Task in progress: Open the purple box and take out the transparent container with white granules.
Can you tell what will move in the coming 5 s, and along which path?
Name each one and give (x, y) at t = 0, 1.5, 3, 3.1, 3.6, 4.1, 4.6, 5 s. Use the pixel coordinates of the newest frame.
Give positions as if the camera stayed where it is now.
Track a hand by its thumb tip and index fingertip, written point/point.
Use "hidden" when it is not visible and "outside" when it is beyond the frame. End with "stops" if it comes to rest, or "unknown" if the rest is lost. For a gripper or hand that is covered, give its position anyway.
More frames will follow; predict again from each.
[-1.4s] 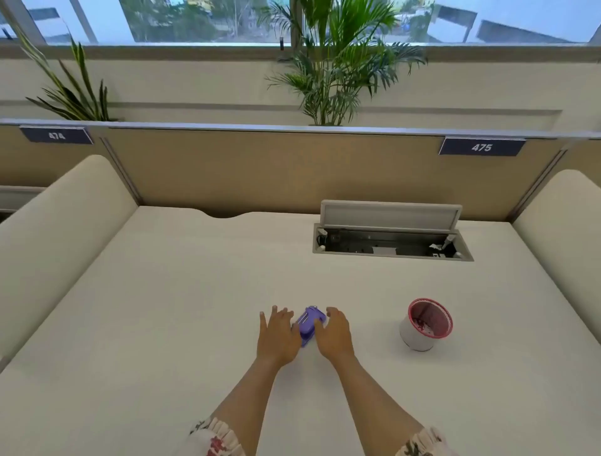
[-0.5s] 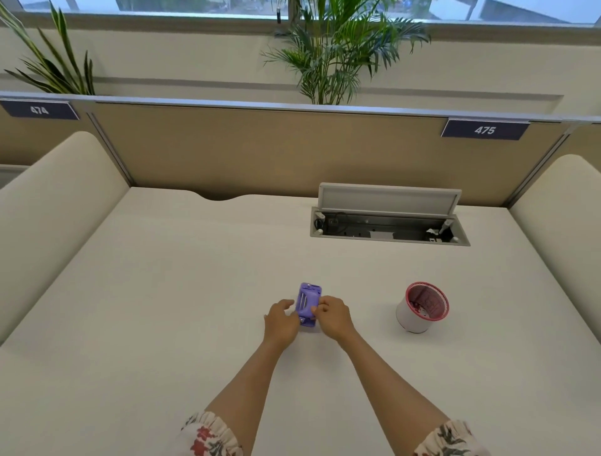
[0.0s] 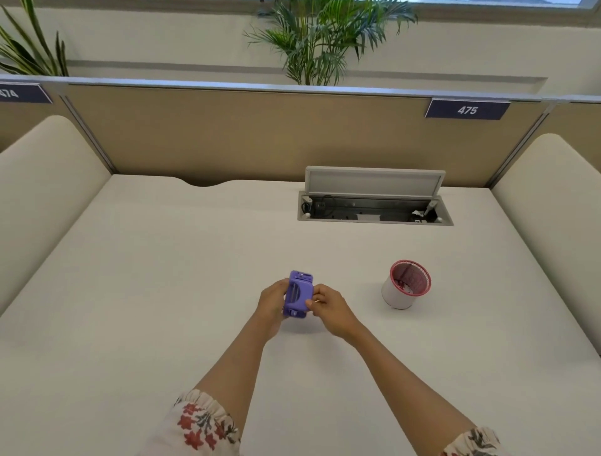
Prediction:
purple box (hole punch): (299, 294) (309, 300) (320, 282) (320, 282) (319, 280) (323, 274) (319, 276) (321, 281)
left hand: (291, 285)/(301, 286) (302, 285)/(309, 284) (300, 281)/(318, 281) (299, 282)/(318, 282) (298, 282)/(316, 280) (333, 301)/(328, 280) (331, 306)/(324, 282) (301, 271)/(327, 270)
right hand: (308, 302)/(304, 300) (317, 282)/(318, 291) (323, 268)/(321, 274) (322, 267)/(321, 273) (322, 264)/(322, 270) (324, 258)/(326, 262) (322, 261)/(322, 266) (320, 264)/(321, 271)

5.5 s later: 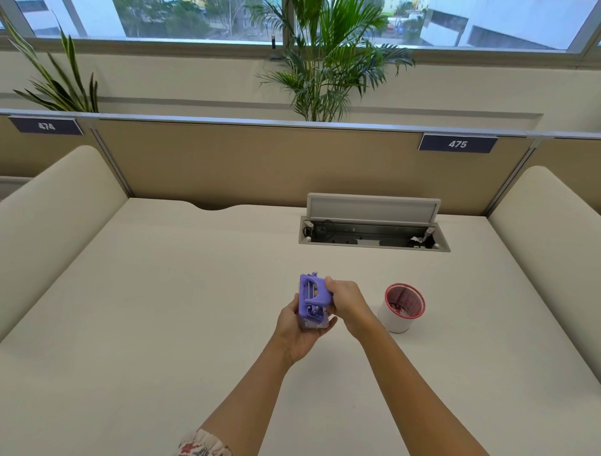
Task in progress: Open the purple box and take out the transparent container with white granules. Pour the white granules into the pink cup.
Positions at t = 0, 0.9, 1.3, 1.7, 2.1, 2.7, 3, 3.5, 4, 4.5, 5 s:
purple box (hole punch): (314, 296) (345, 307) (337, 328) (335, 330) (331, 333) (341, 327) stops
transparent plastic container: (314, 318) (295, 305) (292, 309) (295, 312) (299, 312) (324, 320) (345, 309) (412, 289) (410, 295) (408, 299) (407, 305)
left hand: (305, 296)/(323, 291) (282, 297)/(305, 296) (278, 301)/(301, 299) (282, 303)/(304, 302) (286, 304)/(309, 303) (311, 308)/(333, 316) (326, 304)/(346, 312) (373, 306)/(374, 298) (388, 336)/(393, 306) (395, 337)/(400, 306) (395, 337)/(396, 307)
right hand: (328, 281)/(317, 291) (339, 302)/(335, 304) (332, 325)/(334, 332) (337, 326)/(335, 340) (338, 329)/(345, 335) (339, 298)/(332, 298) (369, 292)/(363, 289) (440, 286)/(437, 282) (432, 291)/(431, 286) (419, 303)/(417, 294) (419, 310)/(417, 302)

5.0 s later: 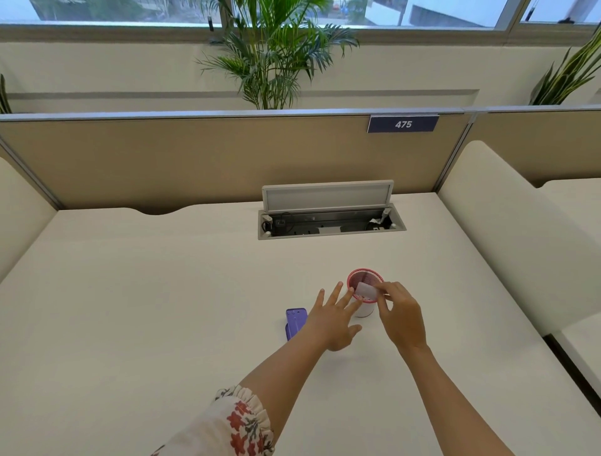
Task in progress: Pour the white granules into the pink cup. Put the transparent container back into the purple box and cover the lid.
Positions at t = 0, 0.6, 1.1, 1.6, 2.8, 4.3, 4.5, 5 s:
purple box (hole punch): (297, 325) (297, 325) (297, 325) (297, 325) (284, 330) (263, 319) (266, 319) (270, 317)
transparent plastic container: (368, 291) (370, 284) (382, 274) (332, 291) (261, 305) hidden hidden hidden
left hand: (359, 323)/(358, 294) (360, 325)/(358, 294) (348, 304)/(345, 277) (311, 275)/(320, 281) (254, 300)/(258, 300) (269, 302)/(278, 301) (271, 300)/(282, 300) (272, 292)/(286, 295)
right hand: (379, 294)/(377, 286) (382, 291)/(381, 284) (406, 276)/(408, 273) (351, 281)/(350, 278) (299, 324)/(301, 326) (287, 310)/(281, 290) (286, 307)/(285, 288) (293, 301)/(293, 285)

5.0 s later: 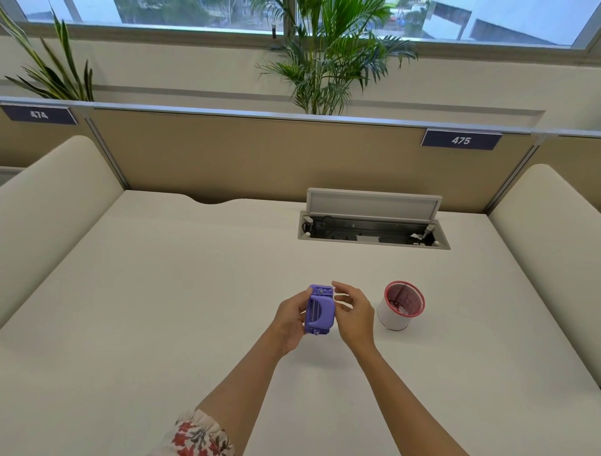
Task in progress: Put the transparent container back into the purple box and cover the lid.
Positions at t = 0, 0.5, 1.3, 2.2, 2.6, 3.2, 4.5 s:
purple box (hole punch): (319, 309) (321, 314) (319, 308) (318, 308) (315, 297) (304, 282) (284, 252)
left hand: (311, 290)/(324, 295) (313, 294)/(322, 294) (307, 290)/(317, 288) (317, 311)/(314, 299) (302, 305)/(306, 297) (285, 293)/(288, 285) (271, 267)/(265, 249)
right hand: (330, 302)/(332, 286) (328, 305)/(330, 295) (323, 316)/(323, 302) (318, 318)/(322, 301) (318, 310)/(320, 296) (313, 291)/(317, 278) (294, 265)/(299, 258)

